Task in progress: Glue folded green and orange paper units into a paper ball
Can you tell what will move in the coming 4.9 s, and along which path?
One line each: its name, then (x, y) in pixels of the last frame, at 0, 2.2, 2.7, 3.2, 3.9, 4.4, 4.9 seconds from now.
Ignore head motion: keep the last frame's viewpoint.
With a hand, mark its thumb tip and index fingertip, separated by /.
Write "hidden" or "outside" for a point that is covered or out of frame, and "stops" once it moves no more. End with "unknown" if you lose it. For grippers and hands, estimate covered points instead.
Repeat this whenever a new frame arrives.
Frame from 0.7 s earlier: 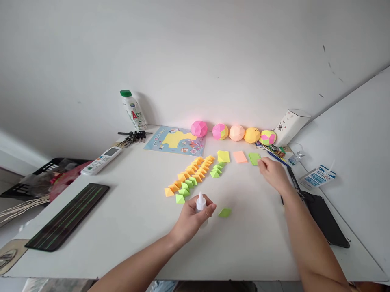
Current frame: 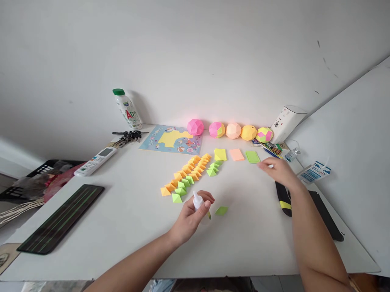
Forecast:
small white glue bottle: (200, 204) hidden (226, 170) (237, 170) (255, 169) (257, 226) (253, 205)
folded green paper unit: (221, 211) hidden hidden (222, 170) (223, 166) (223, 163) (235, 170)
pile of folded orange and green paper units: (190, 175) (199, 173) (224, 180) (231, 182) (243, 185) (243, 185) (250, 178)
left hand: (209, 200)/(212, 206) (190, 175)/(192, 177) (216, 179)/(217, 182) (223, 168)/(223, 171) (228, 163)/(226, 164) (225, 163)/(227, 165) (236, 170)/(237, 169)

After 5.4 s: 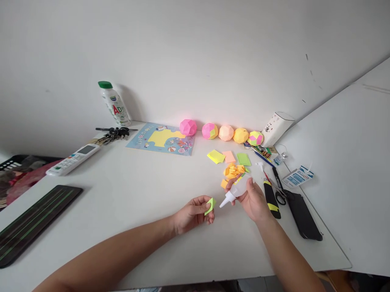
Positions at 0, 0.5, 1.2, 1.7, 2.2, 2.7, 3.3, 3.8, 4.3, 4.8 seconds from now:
small white glue bottle: (238, 189) (232, 189) (230, 187) (230, 187) (230, 187) (229, 185) (230, 186) (241, 180) (220, 180) (216, 184)
right hand: (249, 176)/(237, 179) (238, 194)/(232, 187) (237, 190)/(232, 186) (236, 189)/(232, 185) (236, 187)/(232, 185) (235, 183)/(230, 182) (238, 179)/(230, 183) (252, 174)/(240, 175) (220, 187)/(221, 177) (210, 191)/(216, 181)

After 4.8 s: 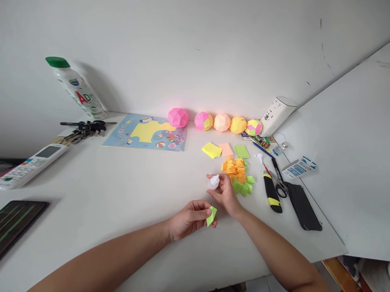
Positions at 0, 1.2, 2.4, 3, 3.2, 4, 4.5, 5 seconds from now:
folded green paper unit: hidden (224, 207) (218, 208) (217, 209) (217, 209) (216, 211) (215, 213) (213, 213)
right hand: (208, 190)/(214, 179) (223, 201)/(222, 200) (218, 202)/(216, 201) (218, 203)/(215, 202) (217, 203)/(215, 202) (216, 203)/(215, 203) (214, 205)/(214, 203) (213, 210)/(213, 206)

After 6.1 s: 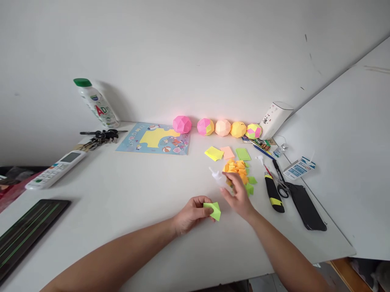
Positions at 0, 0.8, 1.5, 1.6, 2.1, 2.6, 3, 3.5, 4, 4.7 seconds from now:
small white glue bottle: (220, 179) (243, 199) (236, 200) (236, 199) (236, 200) (236, 201) (236, 202) (235, 199) (236, 200) (235, 203)
right hand: (222, 188)/(223, 175) (243, 201)/(242, 192) (235, 202)/(237, 194) (235, 202)/(237, 194) (234, 202)/(236, 193) (234, 204)/(237, 195) (232, 204)/(236, 195) (233, 199)/(237, 193) (233, 200)/(236, 193) (232, 205)/(235, 196)

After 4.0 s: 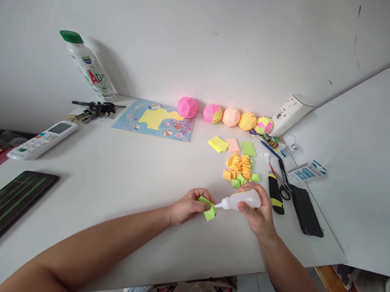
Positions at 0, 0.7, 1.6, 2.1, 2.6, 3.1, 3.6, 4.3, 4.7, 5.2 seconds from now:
small white glue bottle: (241, 200) (240, 204) (247, 189) (220, 183) stops
folded green paper unit: hidden hidden hidden hidden hidden (233, 188) (229, 196) (223, 205) stops
left hand: (211, 209)/(206, 206) (211, 209)/(207, 205) (211, 209)/(212, 207) (212, 208)/(214, 208) (214, 209)/(214, 209) (214, 209)/(214, 208) stops
right hand: (237, 201)/(241, 192) (237, 206)/(240, 196) (250, 185)/(247, 184) (218, 189)/(222, 176) (230, 190)/(230, 177) (236, 184)/(235, 188) (230, 192)/(231, 195) (224, 198)/(224, 197) (224, 199)/(223, 198) (222, 199)/(221, 199)

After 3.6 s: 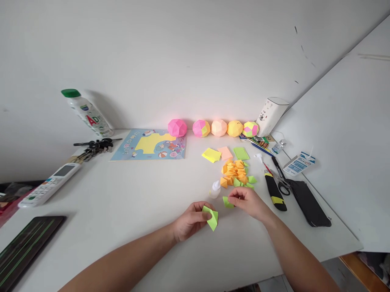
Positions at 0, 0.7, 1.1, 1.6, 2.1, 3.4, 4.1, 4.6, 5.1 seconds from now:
folded green paper unit: (209, 213) (208, 213) (208, 212) (208, 212) (207, 212) (208, 212) (207, 214) (211, 205) (211, 209)
folded green paper unit: (213, 221) (213, 221) (213, 220) (213, 220) (213, 220) (215, 220) (215, 222) (217, 212) (216, 217)
folded green paper unit: (228, 202) (222, 211) (222, 212) (221, 213) (220, 214) (220, 214) (219, 215) (222, 208) (221, 219)
right hand: (227, 198)/(229, 201) (222, 204)/(222, 204) (221, 206)/(222, 205) (219, 206)/(219, 206) (218, 208)/(218, 207) (219, 208)/(218, 207) (216, 215)/(216, 212) (221, 207)/(224, 204) (218, 214)/(218, 207)

